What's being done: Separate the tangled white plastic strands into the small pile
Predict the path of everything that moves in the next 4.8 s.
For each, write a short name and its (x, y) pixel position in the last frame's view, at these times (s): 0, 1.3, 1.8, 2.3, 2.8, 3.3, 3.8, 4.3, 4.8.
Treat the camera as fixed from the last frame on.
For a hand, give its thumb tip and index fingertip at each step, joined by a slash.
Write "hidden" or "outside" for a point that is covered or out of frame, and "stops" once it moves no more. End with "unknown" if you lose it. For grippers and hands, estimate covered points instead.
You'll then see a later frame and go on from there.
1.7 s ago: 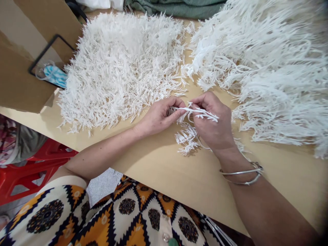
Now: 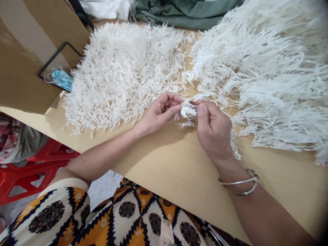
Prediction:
tangled white plastic strand bunch: (190, 111) (191, 108) (187, 105) (183, 109) (182, 110) (185, 111) (182, 108) (186, 110) (188, 113)
left hand: (185, 106)/(180, 103) (186, 105)/(180, 109) (189, 110)/(184, 106) (188, 107)/(183, 107) (190, 114)/(181, 116) (187, 113)/(178, 118) (176, 99)/(181, 97) (189, 111)/(181, 108) (191, 117)/(181, 119)
right hand: (201, 104)/(190, 107) (201, 107)/(196, 104) (190, 110)/(191, 108) (189, 111)/(192, 111) (187, 113)/(191, 113) (193, 111)/(196, 113) (190, 108)/(185, 102) (189, 110)/(190, 112) (193, 110)/(195, 115)

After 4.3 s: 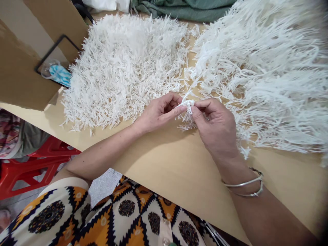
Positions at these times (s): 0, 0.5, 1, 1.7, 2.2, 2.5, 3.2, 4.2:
tangled white plastic strand bunch: (188, 108) (190, 111) (193, 108) (187, 109) (195, 109) (194, 108) (200, 108) (192, 104)
left hand: (191, 109)/(182, 106) (193, 115)/(182, 117) (188, 106)/(185, 111) (188, 104)/(177, 110) (187, 111)/(182, 116) (187, 114)/(180, 120) (183, 99)/(175, 109) (185, 105)/(179, 98)
right hand: (191, 108)/(191, 110) (195, 108)/(196, 113) (202, 101)/(192, 103) (189, 112)/(187, 109) (198, 108)/(196, 113) (195, 109)/(191, 113) (206, 106)/(204, 116) (196, 111)/(198, 103)

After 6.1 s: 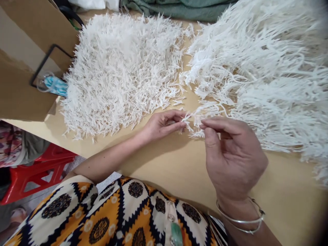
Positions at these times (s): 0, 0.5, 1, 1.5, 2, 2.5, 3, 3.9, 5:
left hand: (188, 126)/(189, 119) (188, 127)/(186, 117) (193, 131)/(182, 128) (190, 126)/(180, 123) (188, 129)/(182, 118) (191, 135)/(186, 127) (188, 122)/(182, 115) (190, 135)/(190, 120) (197, 134)/(188, 124)
right hand: (202, 130)/(203, 123) (192, 128)/(194, 123) (192, 125)/(191, 126) (239, 124)/(243, 121) (193, 130)/(197, 121) (196, 129)/(196, 133) (212, 124)/(210, 128) (196, 126)/(195, 129) (194, 130)/(193, 131)

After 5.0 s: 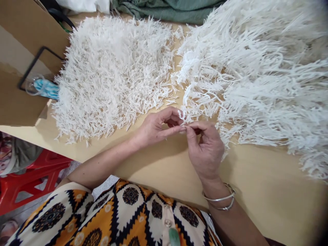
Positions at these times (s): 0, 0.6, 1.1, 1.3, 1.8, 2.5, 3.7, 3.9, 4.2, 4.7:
branched white plastic strand bunch: hidden hidden hidden hidden hidden hidden (195, 128) (196, 126) (187, 131) (198, 134)
left hand: (190, 132)/(181, 123) (186, 125)/(175, 121) (188, 129)/(174, 125) (183, 119)/(171, 119) (177, 112)/(168, 107) (188, 164)/(203, 148) (199, 117)/(196, 108) (198, 115)/(196, 104) (191, 111)/(187, 108) (206, 116)/(199, 104)
right hand: (188, 128)/(187, 130) (205, 121)/(211, 122) (180, 130)/(181, 134) (170, 139)/(173, 148) (157, 144)/(154, 143) (212, 120)/(212, 106) (211, 123)/(209, 127) (210, 121)/(214, 110) (197, 126)/(196, 127) (209, 120)/(220, 107)

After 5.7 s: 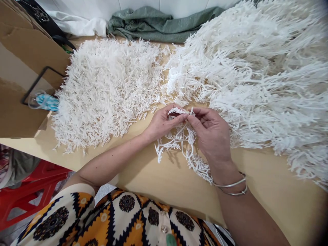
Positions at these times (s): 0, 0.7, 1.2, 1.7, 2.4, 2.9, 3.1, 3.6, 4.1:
branched white plastic strand bunch: (184, 138) (186, 155) (167, 149) (167, 145) (167, 151) (168, 156) (167, 152) (168, 148) (166, 147)
left hand: (191, 115)/(184, 115) (201, 139)/(193, 136) (163, 128)/(157, 130) (162, 126)/(159, 128) (165, 132)/(160, 133) (168, 139)/(161, 140) (167, 132)/(161, 134) (165, 129)/(162, 133) (161, 124)/(156, 132)
right hand: (188, 115)/(190, 111) (203, 107)/(205, 111) (169, 105)/(166, 101) (159, 120)/(164, 123) (160, 120)/(160, 119) (165, 111)/(168, 116) (163, 115)/(158, 108) (160, 120)/(160, 120) (163, 115)/(163, 116)

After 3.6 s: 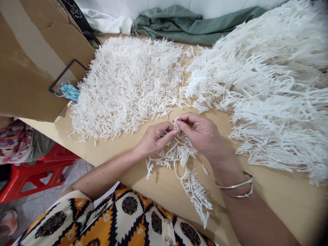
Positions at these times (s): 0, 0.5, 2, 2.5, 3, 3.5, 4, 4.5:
branched white plastic strand bunch: (179, 153) (177, 151) (177, 155) (181, 165) (180, 156) (181, 153) (180, 151) (182, 153)
left hand: (179, 133)/(175, 136) (176, 127)/(169, 134) (178, 131)/(169, 137) (179, 141)/(172, 144) (175, 127)/(170, 132) (186, 142)/(180, 138) (186, 139)/(178, 139) (184, 139)/(175, 139)
right hand: (175, 122)/(174, 122) (178, 118)/(178, 118) (173, 120)/(177, 126) (182, 109)/(186, 116) (183, 136)/(180, 130) (179, 130)/(184, 133) (178, 124)/(184, 127) (182, 125)/(180, 123)

